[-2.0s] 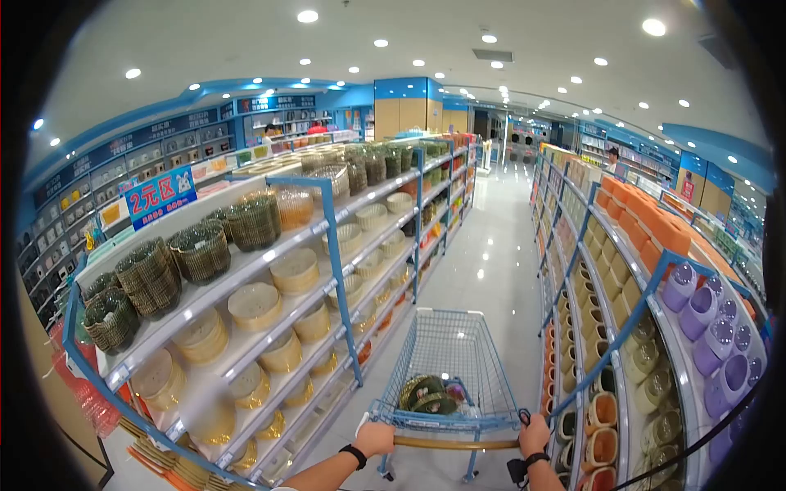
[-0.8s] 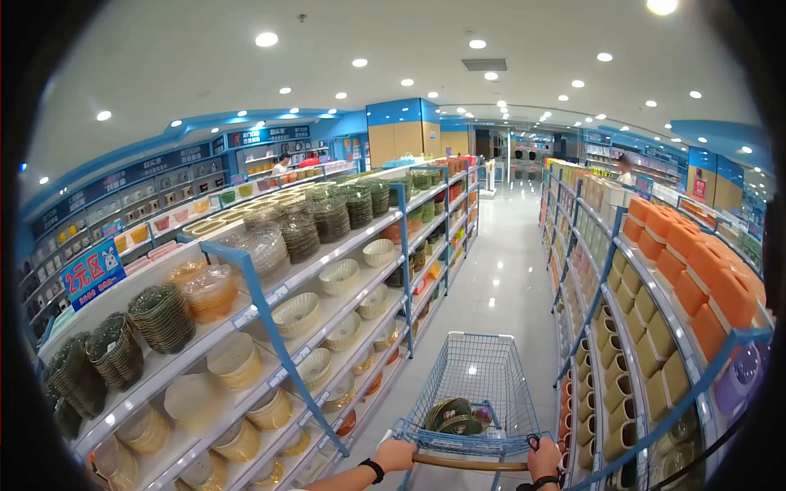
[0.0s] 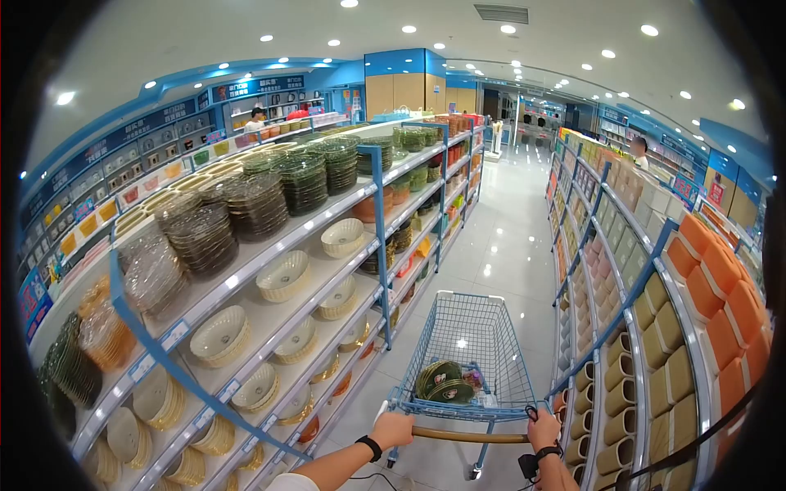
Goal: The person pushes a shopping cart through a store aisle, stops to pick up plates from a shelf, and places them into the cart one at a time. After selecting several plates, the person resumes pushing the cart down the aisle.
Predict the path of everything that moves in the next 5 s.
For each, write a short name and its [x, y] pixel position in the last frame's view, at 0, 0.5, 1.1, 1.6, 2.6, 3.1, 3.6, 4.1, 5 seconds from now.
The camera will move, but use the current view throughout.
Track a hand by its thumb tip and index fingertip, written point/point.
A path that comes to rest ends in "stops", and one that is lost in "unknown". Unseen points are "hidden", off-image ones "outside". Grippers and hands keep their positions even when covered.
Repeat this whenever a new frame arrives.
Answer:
blue wire shopping cart: [465, 362] [482, 299] [498, 252] [495, 227] [505, 196] [502, 192] [501, 187] [502, 187] [504, 196]
left hand: [408, 431]/[405, 428] [439, 357]/[437, 354] [471, 296]/[469, 292] [483, 261]/[481, 259] [495, 219]/[493, 218] [494, 208]/[492, 207] [493, 201]/[492, 201] [500, 202]/[499, 202] [512, 211]/[510, 207]
right hand: [534, 415]/[539, 420] [538, 342]/[543, 346] [542, 281]/[545, 284] [542, 249]/[545, 251] [533, 215]/[535, 216] [530, 211]/[531, 211] [527, 203]/[531, 205] [532, 201]/[533, 200] [539, 213]/[541, 214]

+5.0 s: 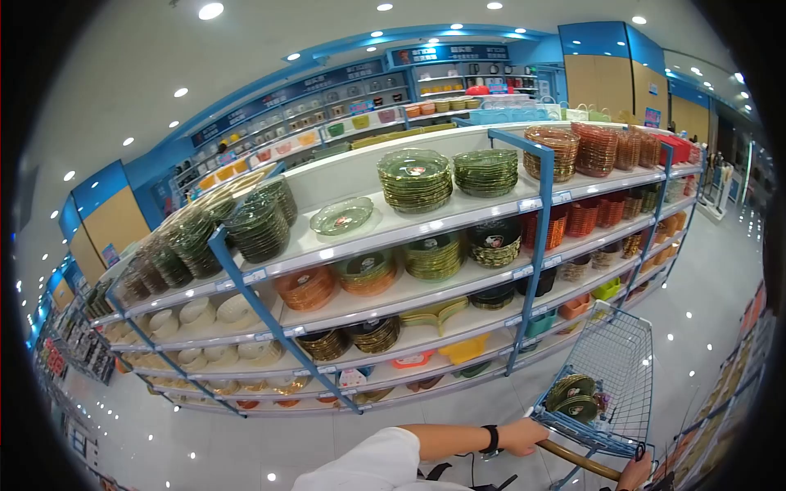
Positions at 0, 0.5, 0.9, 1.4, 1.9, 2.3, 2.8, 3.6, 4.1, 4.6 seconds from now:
blue wire shopping cart: [598, 382] [538, 393] [510, 412] [483, 441] [494, 438] [503, 435] [514, 444] [531, 467] [520, 476] [513, 468]
green gold-rimmed plate: [577, 409] [577, 409] [577, 409] [577, 409] [577, 409] [577, 409] [498, 470] [497, 479] [497, 421] [351, 215]
left hand: [531, 450]/[540, 438] [457, 450]/[460, 440] [419, 467]/[422, 459] outside outside outside [506, 464]/[501, 456] [506, 471]/[511, 454] [470, 391]/[467, 396] [315, 220]/[323, 227]
right hand: [635, 454]/[641, 454] outside/[581, 490] outside outside outside outside outside outside outside outside

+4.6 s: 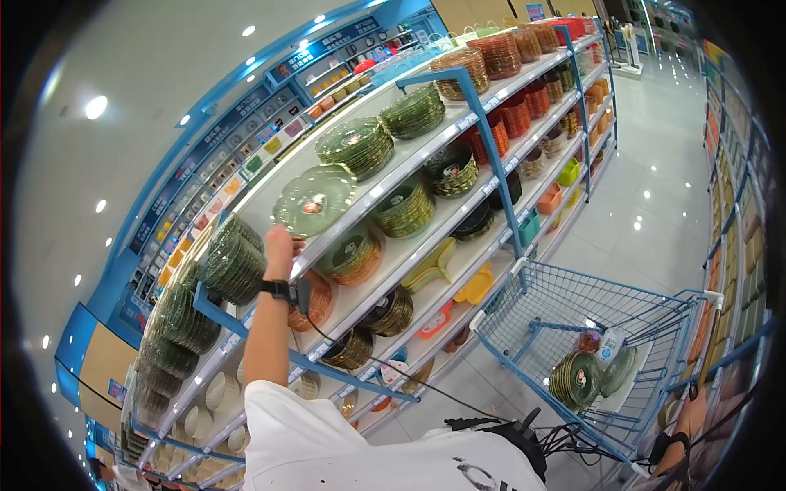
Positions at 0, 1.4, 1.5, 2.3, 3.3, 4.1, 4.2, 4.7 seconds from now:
blue wire shopping cart: [592, 354] [580, 353] [579, 352] [580, 340] [582, 344] [555, 335] stops
green gold-rimmed plate: [583, 378] [583, 378] [583, 378] [583, 378] [567, 353] [296, 207] [296, 212] [302, 212]
left hand: [283, 222]/[295, 226] [314, 221]/[310, 221] [313, 221]/[309, 221] [557, 327]/[550, 322] [557, 341]/[550, 338] [263, 223]/[271, 225] [266, 226]/[273, 229] [297, 216]/[295, 217]
right hand: [693, 394]/[699, 393] [681, 402]/[692, 396] [682, 400]/[689, 399] [679, 396]/[681, 406] [679, 393]/[682, 402] [665, 368]/[671, 366] stops

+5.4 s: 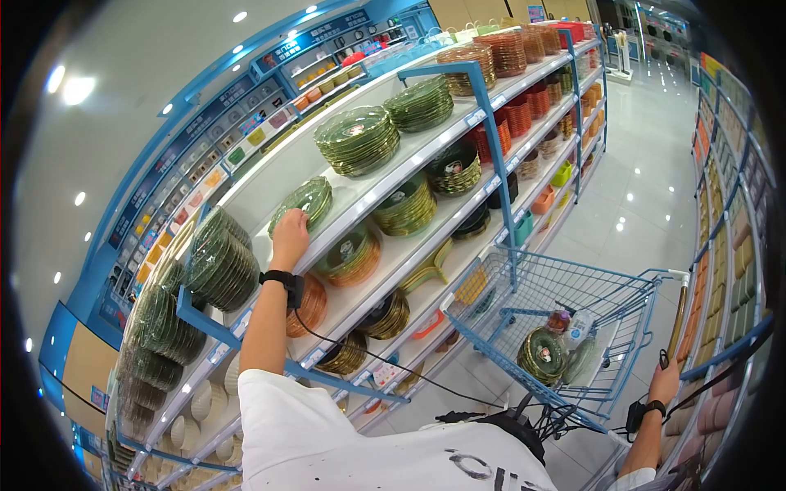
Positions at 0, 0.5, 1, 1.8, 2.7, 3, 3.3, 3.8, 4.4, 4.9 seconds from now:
blue wire shopping cart: [555, 331] [556, 332] [566, 317] [572, 320] [571, 319] [571, 317] [565, 334] [552, 334] stops
green gold-rimmed plate: [544, 355] [544, 355] [544, 355] [543, 355] [549, 347] [549, 337] [494, 293] [289, 180] [297, 205] [297, 204]
left hand: [304, 216]/[301, 219] [344, 213]/[341, 208] [538, 319]/[528, 316] [531, 342]/[525, 335] [543, 332]/[544, 323] [528, 319]/[528, 315] [454, 289]/[460, 282] [254, 201]/[261, 200] [285, 203]/[281, 211] [300, 216]/[294, 226]

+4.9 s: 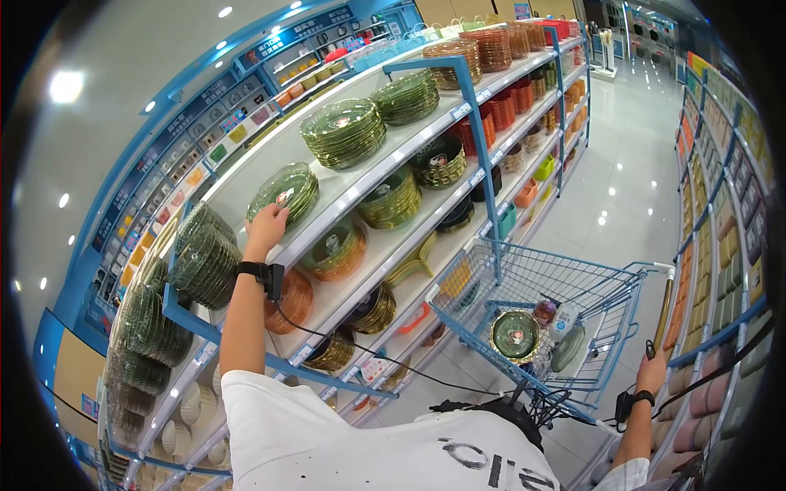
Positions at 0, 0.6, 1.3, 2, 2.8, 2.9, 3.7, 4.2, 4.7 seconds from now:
blue wire shopping cart: [537, 324] [537, 321] [536, 322] [538, 322] [538, 320] [537, 320] [557, 302] stops
left hand: [286, 209]/[281, 219] [277, 207]/[275, 211] [278, 207]/[278, 207] [273, 199]/[274, 197] [287, 210]/[286, 206] [293, 206]/[292, 198] [512, 315]/[503, 311] [501, 315]/[500, 316] [503, 308]/[501, 305]

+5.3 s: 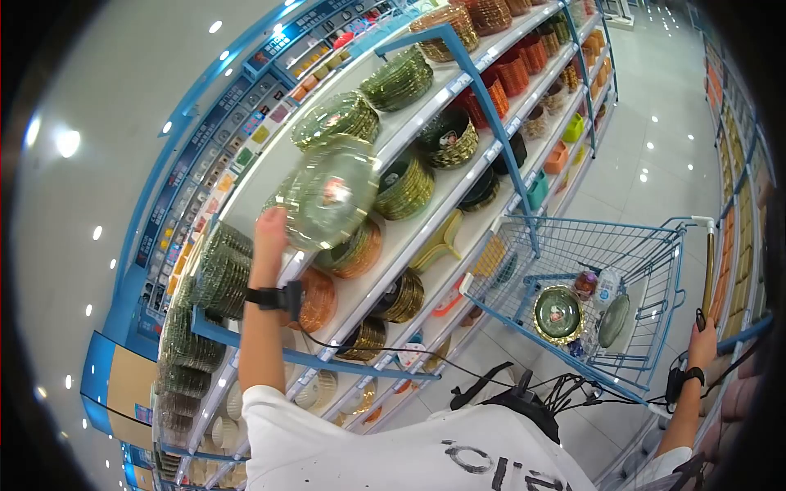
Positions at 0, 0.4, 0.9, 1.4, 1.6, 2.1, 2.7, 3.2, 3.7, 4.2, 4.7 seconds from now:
blue wire shopping cart: [580, 297] [578, 298] [578, 297] [575, 298] [576, 299] [576, 299] [591, 283] [593, 284] [589, 284] [577, 304] [572, 305]
green gold-rimmed plate: [330, 193] [279, 207] [287, 207] [288, 205] [288, 206] [287, 204] [285, 207] [285, 207] [285, 207] [285, 207] hidden
green gold-rimmed plate: [556, 313] [556, 313] [556, 313] [556, 313] [556, 313] [556, 313] [556, 313] [558, 312] [555, 295] [401, 190] [272, 202]
left hand: [284, 209]/[291, 208] [243, 231]/[247, 233] [271, 213]/[267, 213] [284, 214]/[282, 216] [284, 214]/[283, 215] [285, 215]/[285, 215] [519, 246]/[516, 248] [543, 300]/[539, 300] [541, 279]/[540, 279] [362, 194]/[369, 196] [245, 218]/[253, 218]
right hand: [699, 325]/[706, 321] [700, 325]/[708, 321] [699, 327]/[707, 323] [699, 326]/[706, 324] [699, 325]/[707, 322] [698, 328]/[706, 323] [698, 324]/[704, 330] [696, 329]/[700, 344] [692, 340]/[698, 349] [692, 347]/[700, 345] [692, 351]/[701, 349]

